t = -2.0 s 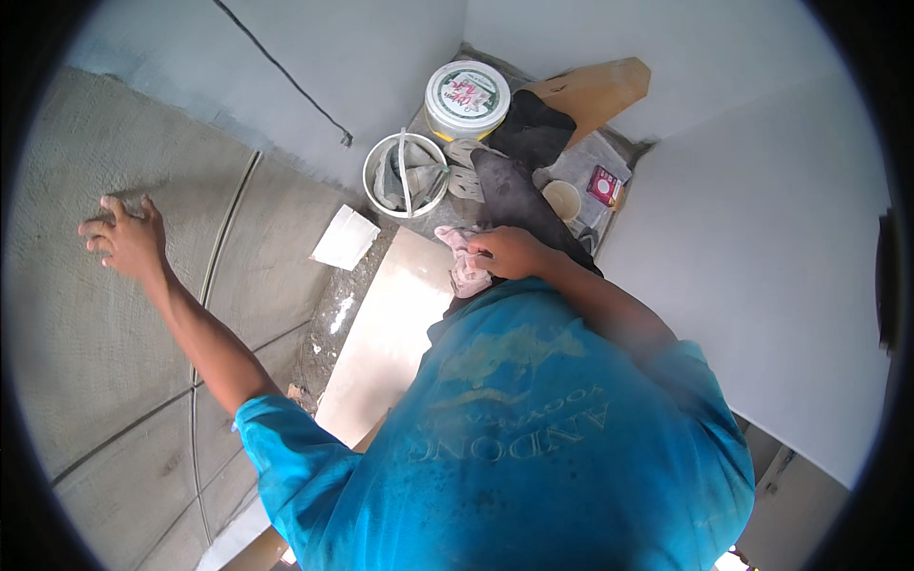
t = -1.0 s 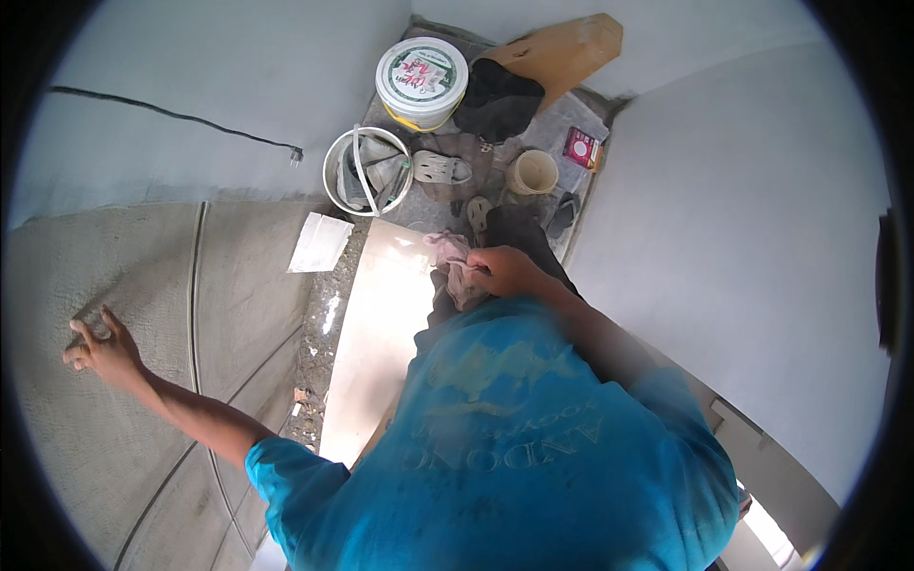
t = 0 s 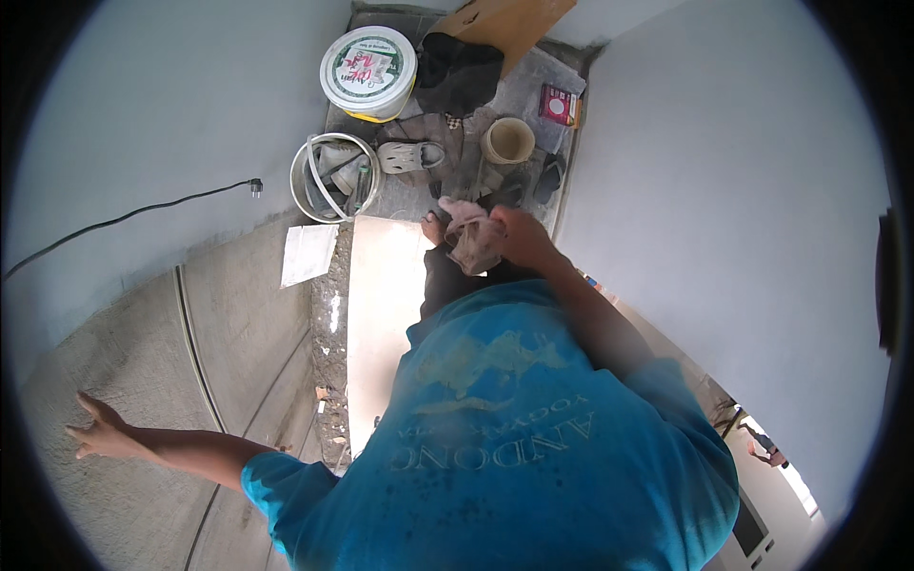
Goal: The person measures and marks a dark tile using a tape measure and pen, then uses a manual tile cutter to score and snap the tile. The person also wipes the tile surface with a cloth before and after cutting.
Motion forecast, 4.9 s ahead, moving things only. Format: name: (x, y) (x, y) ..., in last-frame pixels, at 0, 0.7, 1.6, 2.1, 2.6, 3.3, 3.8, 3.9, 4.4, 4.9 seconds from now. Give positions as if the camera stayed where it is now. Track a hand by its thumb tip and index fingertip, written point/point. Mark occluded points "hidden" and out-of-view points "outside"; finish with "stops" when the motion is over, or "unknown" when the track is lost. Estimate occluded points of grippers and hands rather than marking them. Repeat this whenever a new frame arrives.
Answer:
pink cloth rag: (473, 237) (589, 130) (574, 99) (599, 16) (464, 262) (460, 490) (505, 528) (531, 523) (563, 522) outside
left hand: (78, 384)/(68, 427) (64, 373)/(46, 410) (60, 384)/(51, 405) (67, 418)/(60, 394) (99, 431)/(88, 422) (474, 502)/(473, 495) (497, 532)/(498, 526) (500, 525)/(496, 526) (577, 522)/(571, 524) (615, 494)/(613, 490)
right hand: (489, 238)/(494, 221) (600, 120)/(597, 116) (588, 107)/(593, 99) (650, 3)/outside (427, 204)/(420, 195) (463, 495)/(457, 496) (465, 511)/(448, 515) (484, 517)/(466, 527) (541, 527)/(538, 527) outside

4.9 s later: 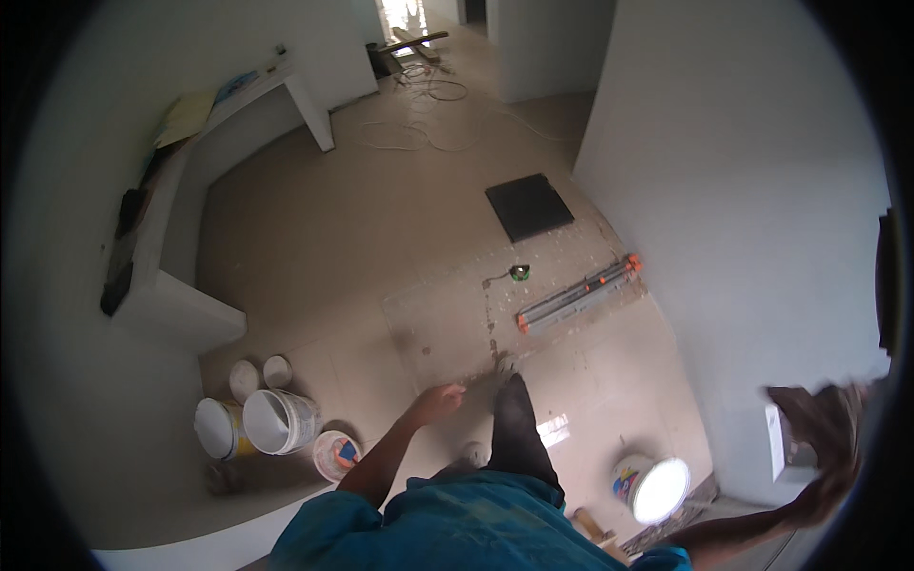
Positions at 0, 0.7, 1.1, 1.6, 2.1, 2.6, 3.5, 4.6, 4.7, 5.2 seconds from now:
pink cloth rag: (824, 421) (641, 272) (716, 131) (604, 117) (519, 119) (477, 84) (521, 159) (549, 188) (548, 186) (553, 198)
left hand: (459, 398)/(462, 388) (383, 288)/(381, 290) (338, 188)/(340, 192) (369, 143)/(370, 149) (467, 102)/(475, 95) (470, 91)/(471, 96) (514, 157)/(514, 161) (493, 181)/(503, 176) stops
right hand: (781, 415)/(789, 399) (648, 270)/(656, 270) (726, 137)/(735, 143) (480, 268)/(481, 279) (499, 131)/(502, 130) (487, 84)/(491, 89) (518, 163)/(524, 168) (549, 190)/(553, 188) (540, 189)/(545, 187) (548, 201)/(555, 200)

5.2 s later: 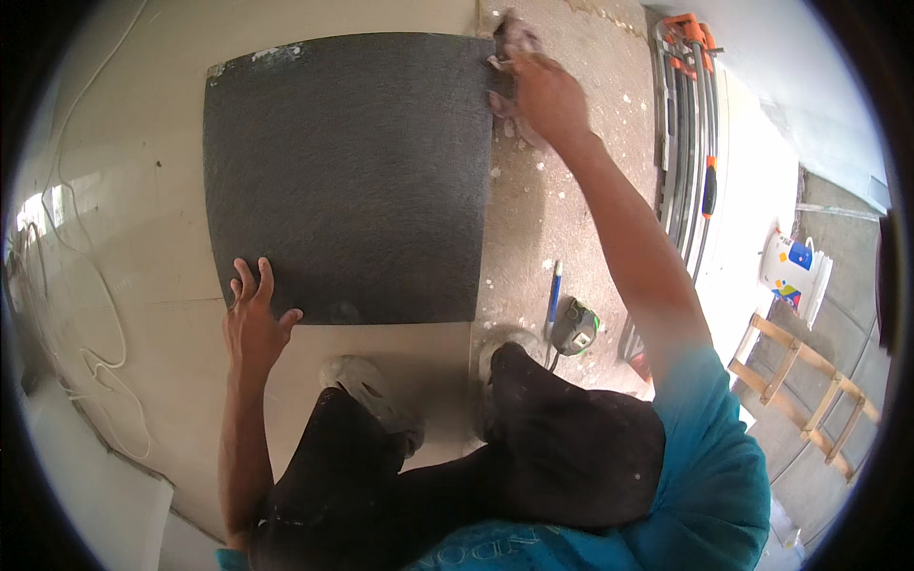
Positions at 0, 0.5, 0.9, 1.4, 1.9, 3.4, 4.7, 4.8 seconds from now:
pink cloth rag: (511, 74) (443, 103) (422, 197) (407, 192) (427, 155) (425, 231) (429, 141) (404, 220)
left hand: (294, 316)/(263, 261) (299, 321)/(267, 262) (291, 325)/(265, 273) (285, 318)/(265, 260) (294, 325)/(270, 271) (298, 334)/(274, 280) (295, 327)/(267, 275) (297, 332)/(267, 277)
right hand: (495, 98)/(509, 65) (445, 71)/(461, 43) (406, 239)/(419, 215) (405, 221)/(406, 185) (421, 158)/(426, 136) (466, 190)/(472, 164) (441, 121)/(426, 77) (433, 259)/(411, 223)

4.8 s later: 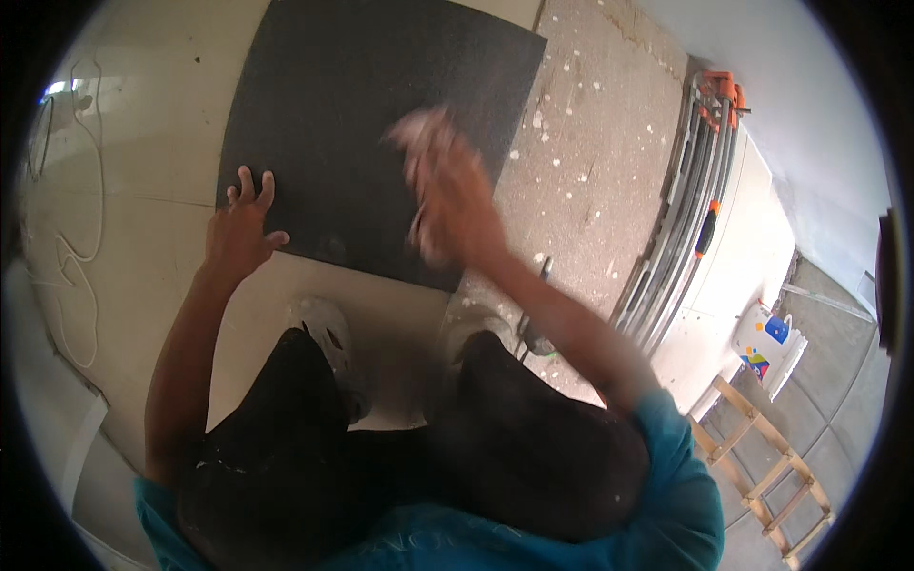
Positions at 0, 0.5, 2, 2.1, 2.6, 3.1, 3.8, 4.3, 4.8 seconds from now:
pink cloth rag: (426, 150) (449, 20) (471, 103) (440, 152) (494, 84) (470, 127) (428, 280) (622, 229) (622, 229)
dark square tile: (374, 131) (374, 131) (374, 131) (374, 131) (374, 131) (374, 131) (374, 131) (374, 131) (379, 162)
blue marker pen: (546, 270) (546, 270) (546, 270) (546, 270) (546, 270) (546, 270) (546, 270) (546, 270) (533, 297)
left hand: (278, 237)/(269, 171) (254, 231)/(240, 163) (282, 234)/(272, 171) (282, 236)/(272, 172) (279, 238)/(272, 175) (275, 239)/(272, 175) (274, 244)/(270, 184) (259, 203)/(240, 169) (228, 233)/(218, 222)
right hand: (440, 196)/(432, 152) (468, 22)/outside (492, 111)/(497, 89) (460, 196)/(461, 178) (529, 71)/(541, 54) (487, 137)/(496, 120) (450, 301)/(444, 290) (571, 276)/(581, 282) (560, 321)/(569, 305)

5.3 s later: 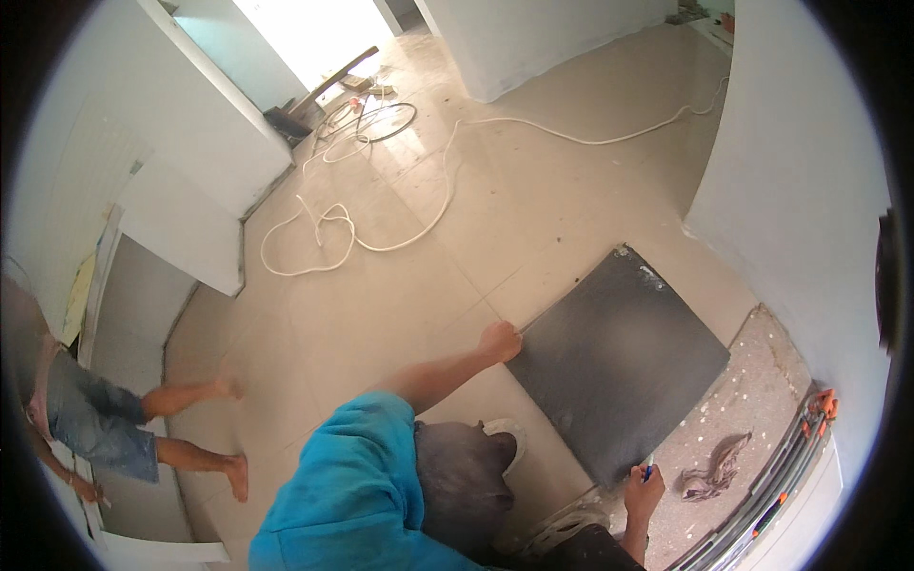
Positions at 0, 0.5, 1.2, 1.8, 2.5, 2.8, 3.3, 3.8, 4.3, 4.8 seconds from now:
dark square tile: (617, 364) (628, 371) (605, 405) stops
green and black tape measure: (631, 525) (631, 525) (629, 547) (626, 542) (521, 506) (507, 506) (483, 431) (549, 470) (565, 481) (628, 495)
blue marker pen: (647, 471) (687, 466) (656, 546) (656, 544) (595, 499) (578, 493) (652, 501) (599, 478) (587, 479) (629, 482)
left hand: (519, 338)/(510, 344) (530, 379)/(528, 383) (500, 455)/(496, 454) (590, 472)/(576, 474) (586, 489)/(573, 491) (575, 492)/(560, 479) (541, 446)/(535, 441) (578, 437)/(582, 445) (565, 449)/(571, 452) (552, 427)/(556, 432)
right hand: (637, 468)/(641, 472) (680, 461)/(678, 465) (639, 541)/(660, 544) (622, 539)/(648, 542) (574, 501)/(585, 502) (563, 497)/(562, 496) (648, 485)/(643, 485) (576, 473)/(593, 464) (546, 485)/(581, 469) (602, 496)/(622, 475)

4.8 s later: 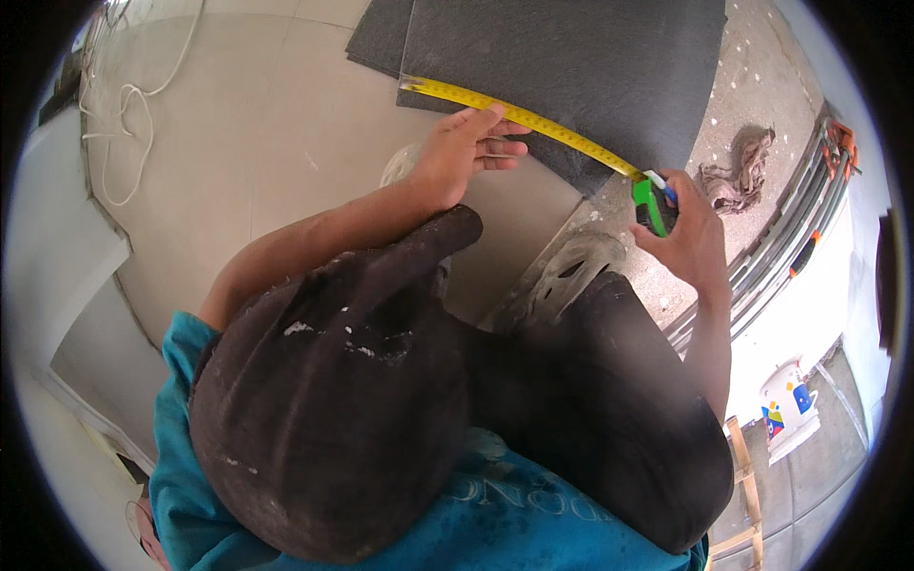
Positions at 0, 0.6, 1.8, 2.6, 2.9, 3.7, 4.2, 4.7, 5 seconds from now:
green and black tape measure: (654, 206) (618, 182) (733, 230) (725, 226) (723, 228) (732, 237) (729, 235) stops
blue marker pen: (665, 191) (622, 166) (733, 218) (728, 224) (723, 234) (705, 257) (705, 242) (717, 244) (718, 244)
left hand: (498, 109)/(509, 117) (456, 109)/(472, 117) (653, 159)/(654, 144) (676, 176)/(682, 174) (678, 179)/(683, 176) (681, 183)/(686, 180) (677, 182)/(682, 178) stops
right hand: (638, 225)/(660, 182) (611, 200)/(635, 171) (713, 241)/(735, 212) (712, 233)/(732, 223) (709, 234)/(730, 233) (702, 265)/(692, 254) (703, 247)/(703, 241) (705, 227)/(710, 225) (705, 223)/(711, 223)

